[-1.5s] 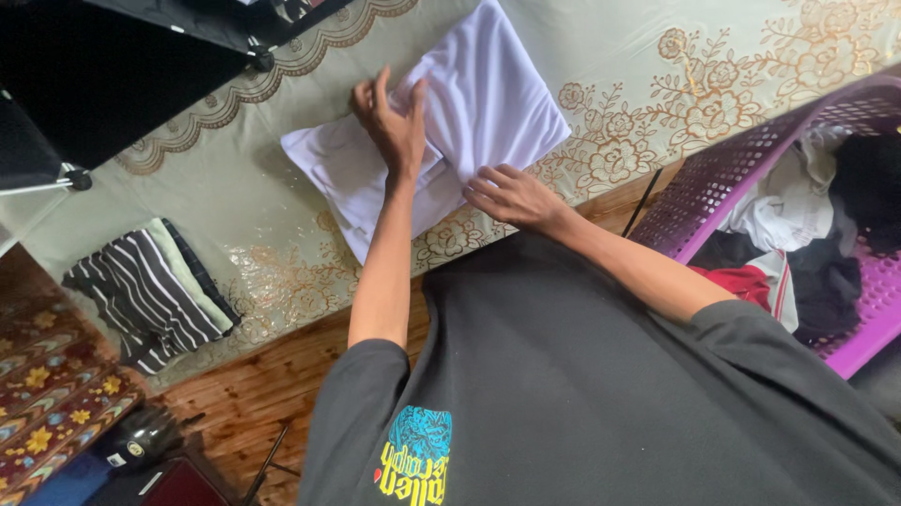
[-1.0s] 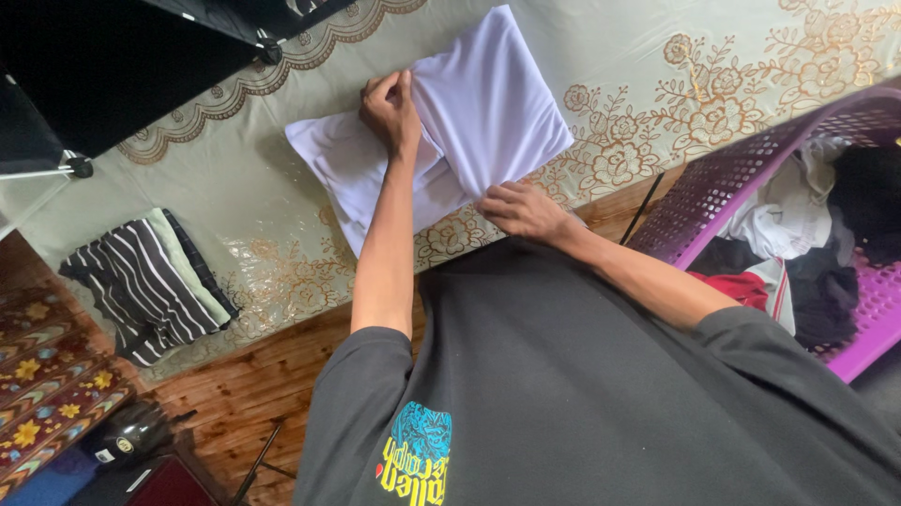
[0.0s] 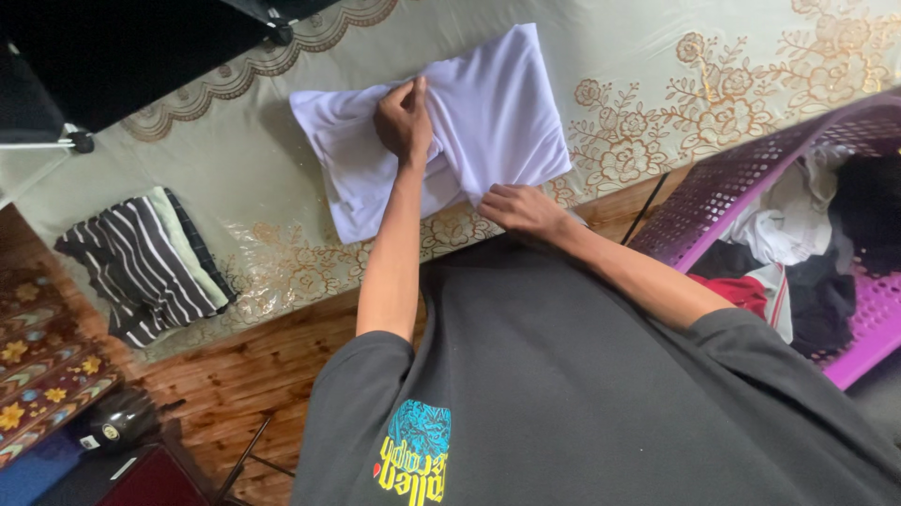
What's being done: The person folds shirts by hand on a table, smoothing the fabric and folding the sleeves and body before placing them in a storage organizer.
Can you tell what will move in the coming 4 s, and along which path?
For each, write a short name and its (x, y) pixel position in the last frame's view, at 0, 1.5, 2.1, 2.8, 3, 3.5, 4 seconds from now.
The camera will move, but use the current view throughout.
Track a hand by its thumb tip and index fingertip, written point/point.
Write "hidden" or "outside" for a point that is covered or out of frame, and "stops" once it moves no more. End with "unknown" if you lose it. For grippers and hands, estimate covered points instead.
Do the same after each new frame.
pale lavender T-shirt: (436, 134) (437, 112) (443, 121) (441, 124) (440, 126) (512, 93) (467, 116)
left hand: (419, 77)/(416, 86) (440, 147)/(447, 150) (477, 164)/(462, 120) (485, 208)/(468, 123) (484, 216)/(452, 127) (413, 176)/(391, 141) (407, 185)/(391, 150)
right hand: (490, 206)/(482, 203) (476, 159)/(487, 128) (496, 207)/(484, 124) (539, 116)/(568, 46) (532, 104)/(554, 64) (622, 49)/(627, 33) (439, 130)/(434, 108)

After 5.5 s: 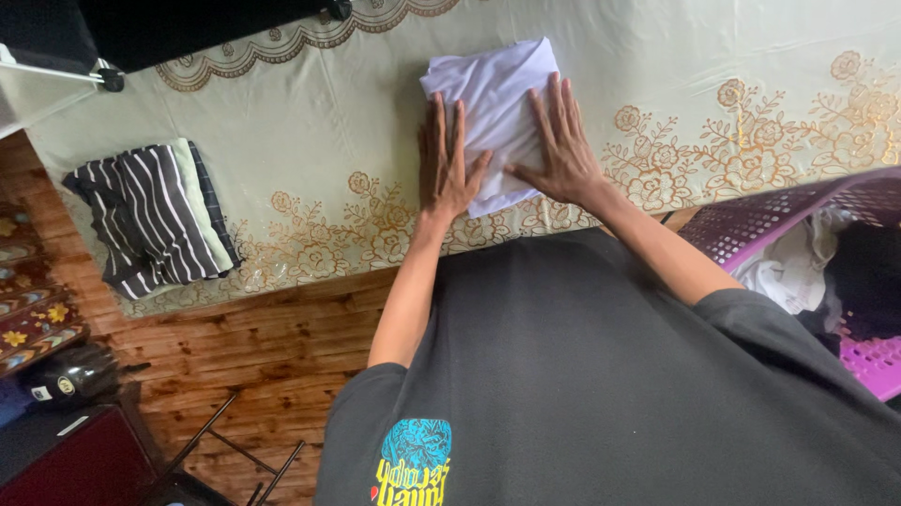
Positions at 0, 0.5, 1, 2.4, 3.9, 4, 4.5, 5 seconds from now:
pale lavender T-shirt: (493, 124) (504, 122) (576, 43) (494, 134) (502, 123) (503, 124) (502, 133) (518, 127)
left hand: (490, 147)/(456, 101) (517, 162)/(459, 107) (428, 156)/(416, 131) (446, 204)/(444, 204) (457, 191)/(462, 195) (453, 191)/(456, 197) (453, 180)/(428, 147) (459, 186)/(434, 149)
right hand: (512, 166)/(539, 90) (518, 148)/(552, 73) (557, 95)/(545, 66) (498, 156)/(502, 104) (475, 179)/(459, 160) (476, 180)/(461, 163) (477, 213)/(463, 150) (531, 164)/(537, 112)

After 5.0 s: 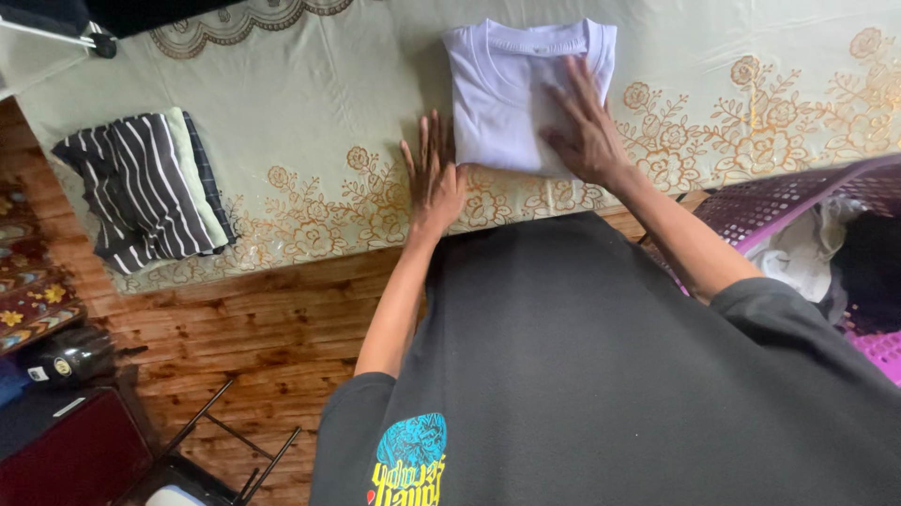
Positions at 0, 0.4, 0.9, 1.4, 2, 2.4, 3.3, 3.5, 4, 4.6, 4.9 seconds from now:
pale lavender T-shirt: (529, 96) (525, 96) (533, 90) (526, 96) (528, 85) (516, 88) outside outside outside outside outside
left hand: (466, 158)/(443, 116) (453, 156)/(453, 150) (473, 142)/(466, 135) (477, 115)/(447, 110) (479, 105)/(486, 110) (457, 102)/(455, 88) outside outside outside (440, 4)/outside (514, 141)/(521, 128)
right hand: (542, 135)/(549, 79) (565, 116)/(612, 84) (576, 103)/(577, 96) (578, 96)/(572, 92) (578, 73)/(576, 72) (596, 92)/(591, 74) outside outside outside (556, 61)/(561, 34) (554, 218)/(552, 208)

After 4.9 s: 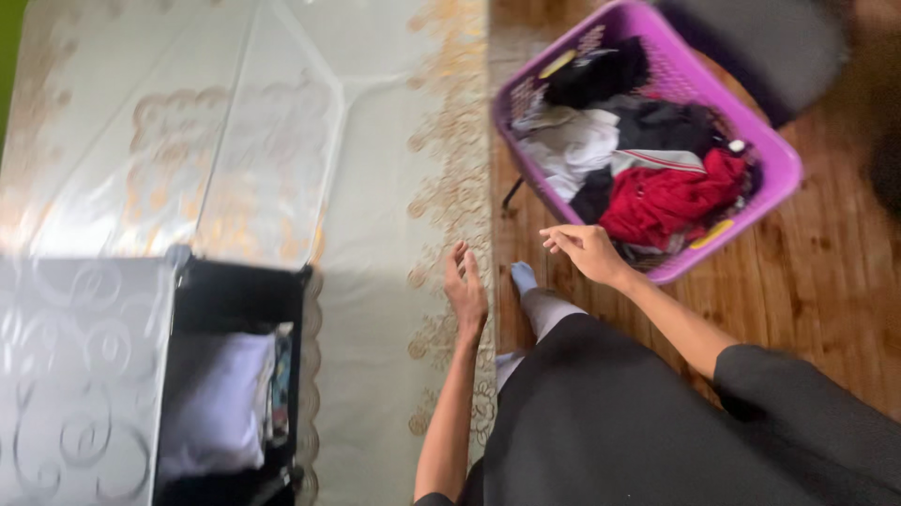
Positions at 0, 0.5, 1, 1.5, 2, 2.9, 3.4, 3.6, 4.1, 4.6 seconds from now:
black T-shirt with purple cartoon print: (598, 74) (598, 74) (598, 74) (598, 74) (878, 52) (559, 234) (526, 259) (528, 258) (595, 250) (567, 284)
left hand: (468, 255)/(461, 242) (656, 268)/(649, 260) (756, 234)/(746, 226) (811, 186)/(804, 178) (798, 134)/(788, 136) (569, 362)/(542, 365) (533, 408)/(529, 419) (527, 381)/(506, 395) (608, 494)/(581, 468) (576, 399)/(563, 401)
right hand: (554, 234)/(544, 231) (698, 261)/(692, 255) (838, 193)/(840, 187) (866, 74)/(898, 37) (855, 119)/(854, 109) (652, 135)/(637, 128) (588, 200)/(570, 170) (587, 207)/(560, 162) (598, 130)/(577, 139) (577, 192)/(563, 188)

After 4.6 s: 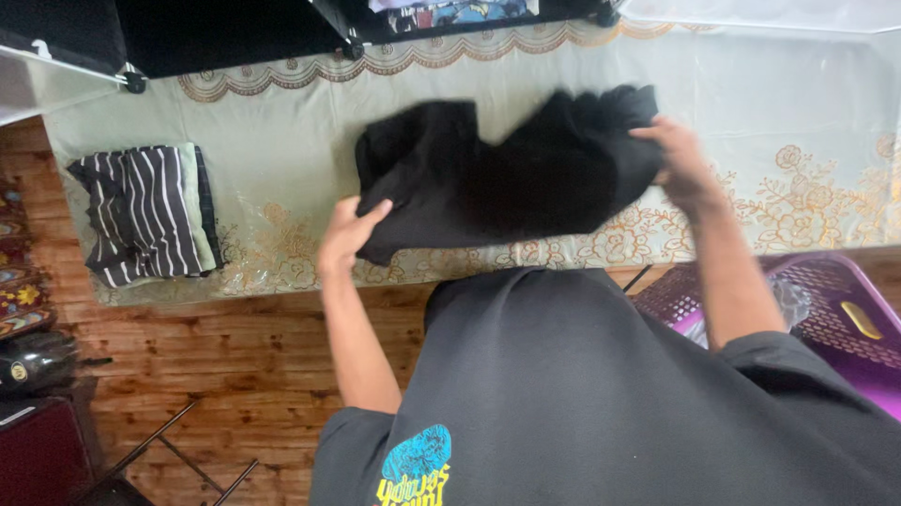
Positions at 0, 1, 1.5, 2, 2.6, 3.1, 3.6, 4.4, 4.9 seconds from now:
black T-shirt with purple cartoon print: (507, 180) (522, 125) (532, 172) (486, 136) (490, 122) (473, 183) (486, 169) (473, 186) (472, 178)
left hand: (388, 207)/(375, 203) (401, 192)/(371, 192) (299, 236)/(326, 217) (201, 150)/(239, 124) (317, 254)/(318, 269) (398, 220)/(369, 194) (395, 223)/(366, 197) (388, 169)/(374, 140) (392, 199)/(370, 171)
right hand: (646, 133)/(645, 119) (650, 164)/(690, 159) (757, 121)/(720, 131) outside (704, 161)/(699, 132) (561, 199)/(570, 160) (581, 157)/(618, 106) (538, 151)/(537, 114) (558, 167)/(567, 136)

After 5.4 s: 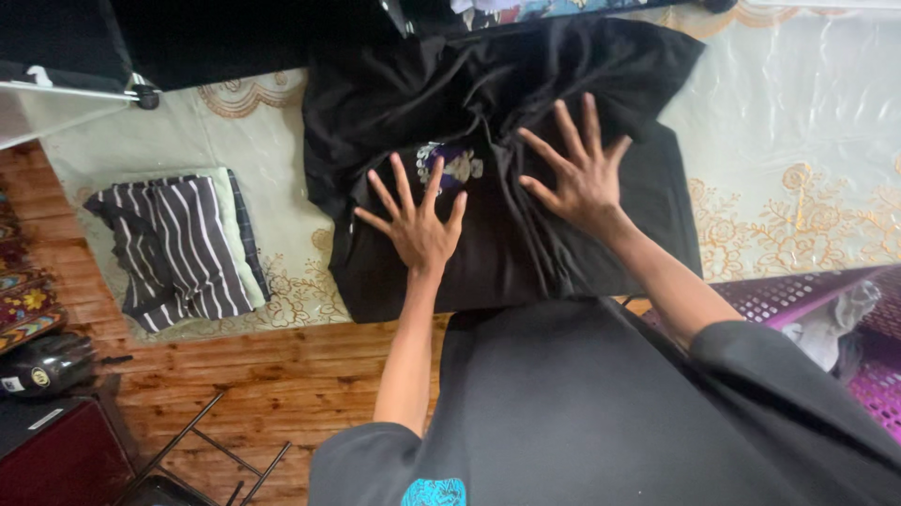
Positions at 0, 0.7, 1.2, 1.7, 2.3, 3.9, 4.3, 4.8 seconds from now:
black T-shirt with purple cartoon print: (504, 171) (522, 170) (529, 181) (522, 188) (535, 188) (485, 134) (545, 125) (568, 165)
left hand: (466, 194)/(439, 159) (525, 197)/(514, 159) (504, 257)/(486, 224) (526, 267)/(518, 236) (415, 193)/(389, 176) (240, 166)/(223, 191) (393, 270)/(388, 264) (457, 186)/(430, 147)
right hand: (522, 184)/(528, 131) (543, 192)/(542, 151) (560, 260)/(559, 220) (552, 286)/(553, 243) (665, 183)/(681, 158) unknown

